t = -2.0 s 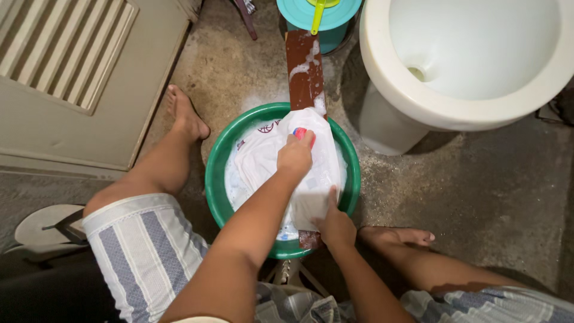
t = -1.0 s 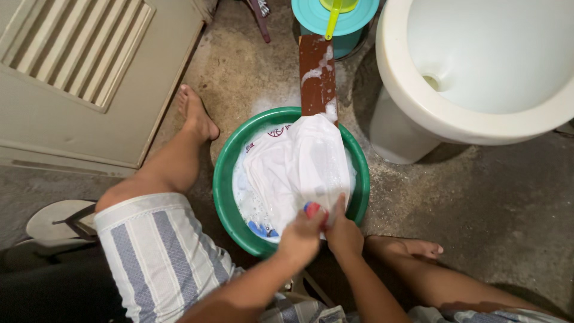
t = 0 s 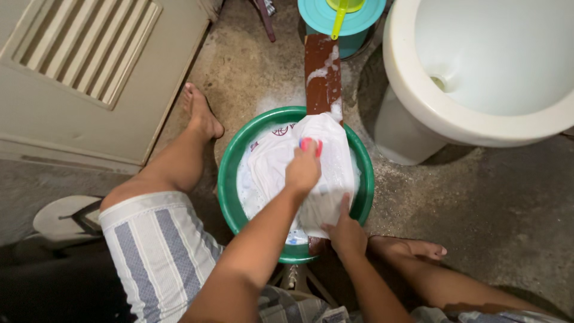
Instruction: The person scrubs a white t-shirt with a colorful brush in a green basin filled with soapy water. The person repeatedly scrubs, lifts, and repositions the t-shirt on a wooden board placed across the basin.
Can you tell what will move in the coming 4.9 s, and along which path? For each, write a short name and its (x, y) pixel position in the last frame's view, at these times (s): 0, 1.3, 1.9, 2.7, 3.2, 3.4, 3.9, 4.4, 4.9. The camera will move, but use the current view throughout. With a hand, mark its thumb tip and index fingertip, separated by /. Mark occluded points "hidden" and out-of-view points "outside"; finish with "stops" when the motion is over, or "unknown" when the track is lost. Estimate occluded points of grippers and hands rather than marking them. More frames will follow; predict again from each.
red, yellow and blue scrub brush: (310, 146) (313, 193) (314, 150) (315, 207) (285, 183) (282, 182) (272, 173) (279, 170) (294, 174)
white t-shirt with maroon print: (303, 174) (304, 175) (294, 181) (295, 180) (290, 177) (289, 175) (292, 178) (294, 179) (295, 173)
left hand: (316, 157)/(314, 147) (314, 208)/(314, 187) (323, 160)/(325, 156) (321, 226)/(325, 217) (270, 168)/(294, 178) (267, 166)/(293, 177) (252, 161)/(279, 172) (262, 161)/(292, 166) (296, 169)/(300, 168)
right hand: (322, 227)/(349, 194) (355, 194)/(358, 190) (317, 217)/(335, 184) (319, 224)/(337, 183) (322, 232)/(334, 200) (317, 221)/(324, 193) (304, 178)/(315, 155) (313, 211)/(329, 185) (315, 221)/(331, 196)

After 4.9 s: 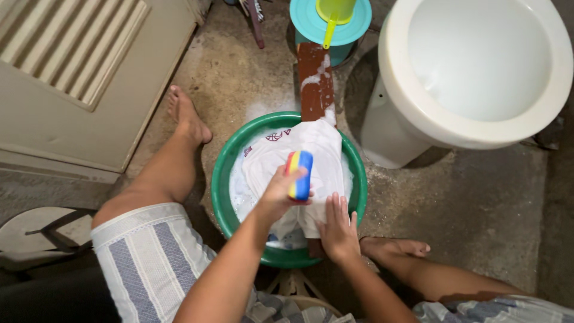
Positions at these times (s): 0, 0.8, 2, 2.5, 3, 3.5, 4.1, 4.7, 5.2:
red, yellow and blue scrub brush: (299, 175) (319, 148) (327, 145) (324, 146) (323, 176) (319, 202) (320, 200) (308, 137) (272, 207)
left hand: (302, 171)/(303, 170) (320, 160)/(319, 139) (326, 152)/(324, 141) (323, 154)/(320, 142) (323, 180)/(321, 176) (323, 210)/(315, 195) (323, 209)/(317, 198) (313, 138)/(301, 128) (274, 210)/(268, 202)
right hand: (317, 222)/(331, 197) (316, 233)/(332, 203) (315, 232)/(331, 202) (314, 234)/(329, 202) (316, 235)/(331, 204) (319, 238)/(332, 205) (321, 236)/(330, 207) (317, 229)/(331, 202) (343, 153)/(339, 151)

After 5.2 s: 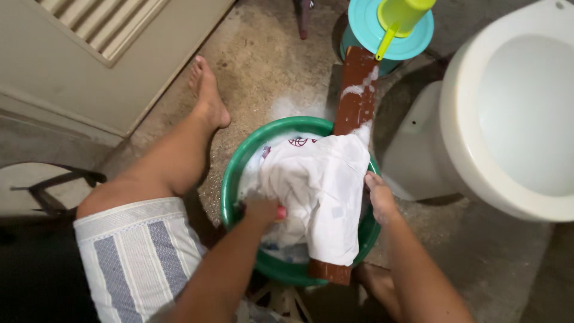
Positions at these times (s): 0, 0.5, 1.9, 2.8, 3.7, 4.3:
red, yellow and blue scrub brush: (278, 214) (280, 214) (232, 102) (347, 135) (298, 169) (296, 208)
white t-shirt with maroon print: (318, 190) (322, 198) (346, 226) (329, 193) (327, 209) (339, 230)
brown wooden board: (352, 122) (352, 122) (352, 122) (352, 122) (311, 165) (319, 196)
left hand: (280, 218)/(275, 207) (293, 208)/(289, 210) (232, 83)/(255, 84) (361, 124)/(357, 122) (305, 158)/(301, 151) (308, 200)/(305, 195)
right hand: (367, 177)/(362, 173) (370, 168)/(364, 166) (500, 262)/(478, 259) (365, 231)/(359, 233) (372, 215)/(370, 215) (398, 229)/(392, 234)

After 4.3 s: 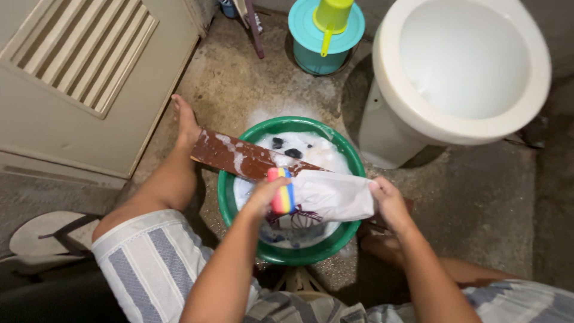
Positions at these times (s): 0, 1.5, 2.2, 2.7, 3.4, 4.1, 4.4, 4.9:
red, yellow and blue scrub brush: (281, 190) (227, 162) (334, 183) (335, 174) (328, 179) (335, 182) (256, 155) (323, 178)
white t-shirt with maroon print: (321, 199) (297, 209) (285, 192) (286, 189) (280, 191) (283, 190) (300, 195) (283, 188)
left hand: (288, 180)/(286, 179) (233, 146)/(235, 138) (337, 182)/(336, 175) (334, 175)/(323, 168) (339, 185)/(339, 173) (354, 194)/(348, 183) (274, 160)/(267, 151) (337, 187)/(335, 178)
right hand: (370, 184)/(366, 190) (368, 206)/(365, 212) (342, 213)/(351, 190) (337, 217)/(349, 191) (335, 219)/(348, 191) (339, 218)/(351, 192) (342, 210)/(359, 191) (342, 211)/(363, 192)

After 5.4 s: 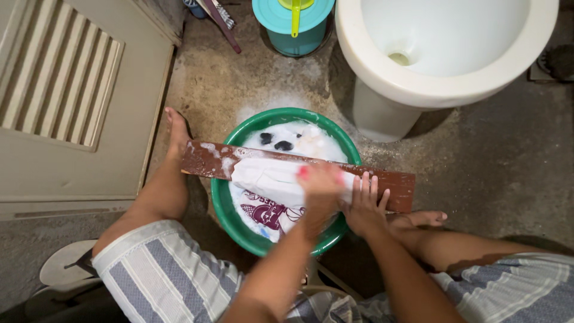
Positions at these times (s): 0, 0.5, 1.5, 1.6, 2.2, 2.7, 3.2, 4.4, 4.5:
red, yellow and blue scrub brush: (321, 175) (251, 178) (317, 190) (281, 187) (311, 178) (326, 175) (249, 162) (273, 173) (241, 171)
white t-shirt with maroon print: (278, 191) (294, 196) (284, 193) (294, 194) (283, 190) (282, 189) (296, 196) stops
left hand: (338, 176)/(329, 171) (271, 178)/(265, 172) (333, 193)/(327, 193) (298, 185)/(289, 177) (330, 176)/(323, 167) (334, 176)/(328, 170) (271, 156)/(260, 148) (292, 167)/(285, 163) (259, 166)/(247, 161)

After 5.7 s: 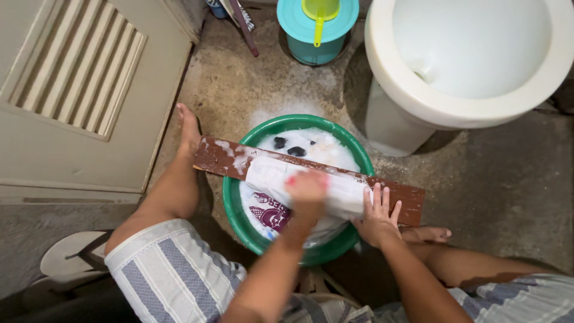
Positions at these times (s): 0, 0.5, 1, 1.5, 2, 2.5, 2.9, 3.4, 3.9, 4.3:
red, yellow and blue scrub brush: (307, 182) (256, 168) (296, 182) (262, 180) (120, 175) (267, 133) (320, 180) (333, 191) (268, 158) (282, 162)
white t-shirt with maroon print: (296, 194) (296, 198) (276, 204) (321, 202) (266, 224) (296, 182) (291, 189) (286, 190) (305, 190) (306, 189)
left hand: (323, 177)/(315, 166) (268, 177)/(249, 159) (300, 172)/(310, 160) (261, 165)/(281, 168) (98, 162)/(146, 144) (274, 130)/(259, 122) (336, 186)/(338, 177) (346, 197)/(344, 191) (284, 164)/(283, 155) (296, 162)/(292, 160)
right hand: (352, 219)/(369, 189) (341, 192)/(349, 181) (317, 191)/(320, 190) (390, 152)/(399, 151) (391, 257)/(387, 241) (352, 178)/(352, 180) (365, 193)/(361, 187) (351, 214)/(352, 185) (354, 211)/(355, 183) (355, 212)/(358, 183)

